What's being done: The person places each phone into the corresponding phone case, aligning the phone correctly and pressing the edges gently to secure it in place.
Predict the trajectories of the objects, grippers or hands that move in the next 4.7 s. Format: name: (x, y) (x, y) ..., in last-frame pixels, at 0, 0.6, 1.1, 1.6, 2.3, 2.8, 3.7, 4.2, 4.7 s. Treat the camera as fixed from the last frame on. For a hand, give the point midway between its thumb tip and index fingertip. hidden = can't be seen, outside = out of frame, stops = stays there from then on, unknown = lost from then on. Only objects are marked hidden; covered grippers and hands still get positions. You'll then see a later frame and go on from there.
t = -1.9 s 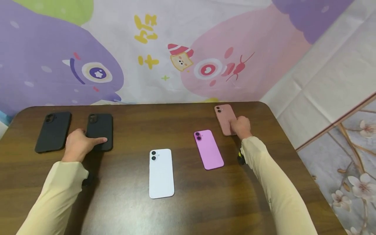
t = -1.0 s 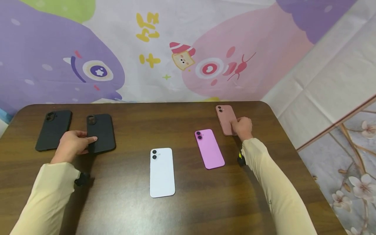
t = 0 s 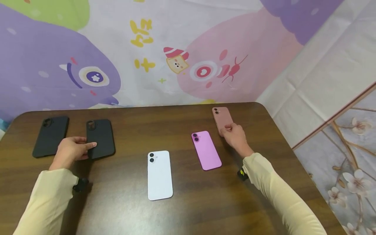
black phone case: (100, 138) (101, 139) (101, 139) (101, 138) (102, 139) (106, 137) (118, 132) (125, 132) (134, 132)
bright pink phone: (206, 150) (206, 150) (207, 150) (206, 149) (205, 148) (206, 146) (201, 140) (196, 138) (193, 136)
left hand: (95, 140) (95, 141) (95, 141) (95, 141) (96, 140) (100, 138) (112, 134) (119, 134) (127, 134)
right hand: (221, 127) (207, 140) (202, 148) (203, 147) (204, 139) (207, 137) (205, 130) (201, 128) (198, 127)

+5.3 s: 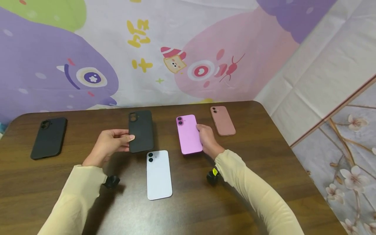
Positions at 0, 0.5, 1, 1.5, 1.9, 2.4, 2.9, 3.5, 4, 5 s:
black phone case: (141, 131) (149, 131) (156, 131) (161, 131) (165, 131) (168, 130) (171, 131) (173, 131) stops
bright pink phone: (189, 134) (187, 133) (186, 132) (183, 132) (181, 131) (179, 131) (177, 132) (176, 132) stops
left hand: (134, 133) (141, 133) (148, 133) (152, 133) (156, 133) (158, 133) (162, 134) (164, 135) (166, 135) (161, 128)
right hand: (195, 125) (192, 123) (191, 123) (188, 122) (183, 122) (181, 122) (179, 121) (178, 119) (177, 120) (174, 124)

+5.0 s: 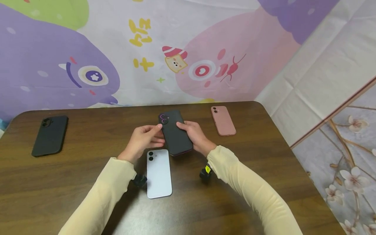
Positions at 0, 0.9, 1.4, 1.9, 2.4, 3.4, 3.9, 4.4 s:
black phone case: (176, 133) (175, 145) (174, 147) (157, 131) (153, 128) (156, 126) (152, 125) (150, 131)
bright pink phone: (176, 134) (175, 146) (174, 148) (157, 132) (153, 128) (156, 126) (152, 126) (150, 132)
left hand: (161, 127) (162, 137) (161, 139) (144, 130) (140, 128) (145, 127) (154, 129) (148, 132)
right hand: (175, 124) (170, 136) (169, 137) (178, 138) (178, 136) (173, 137) (168, 139) (173, 132)

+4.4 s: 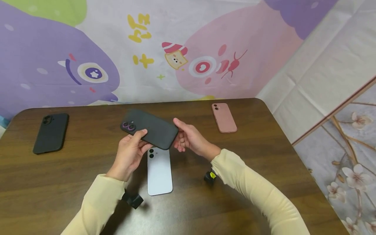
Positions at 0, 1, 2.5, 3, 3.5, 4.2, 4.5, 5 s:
black phone case: (150, 129) (166, 145) (154, 122) (150, 123) (147, 124) (149, 126) (150, 124) (157, 122)
bright pink phone: (150, 129) (166, 145) (154, 123) (150, 124) (147, 124) (149, 126) (150, 125) (157, 122)
left hand: (148, 130) (163, 142) (146, 132) (162, 126) (160, 129) (162, 133) (162, 131) (141, 130)
right hand: (173, 130) (167, 127) (176, 120) (170, 124) (170, 124) (171, 124) (171, 123) (178, 120)

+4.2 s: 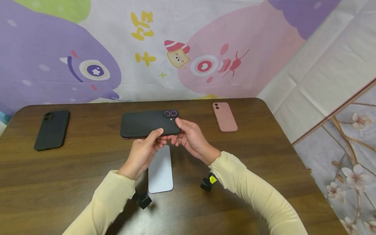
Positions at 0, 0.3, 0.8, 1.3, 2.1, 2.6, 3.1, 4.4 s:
black phone case: (150, 124) (151, 123) (159, 120) (166, 117) (173, 119) (172, 120) (173, 119) (173, 131)
bright pink phone: (150, 125) (151, 123) (159, 120) (166, 117) (173, 119) (172, 120) (173, 119) (173, 131)
left hand: (163, 131) (163, 130) (143, 128) (151, 127) (157, 129) (159, 133) (162, 137) (163, 138)
right hand: (173, 122) (173, 122) (180, 119) (166, 127) (169, 129) (171, 126) stops

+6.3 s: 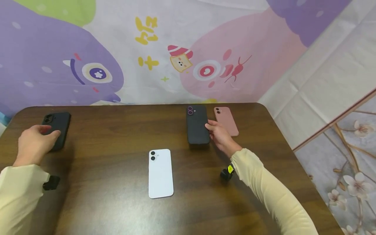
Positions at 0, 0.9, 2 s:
left hand: (57, 128) (49, 132) (47, 134)

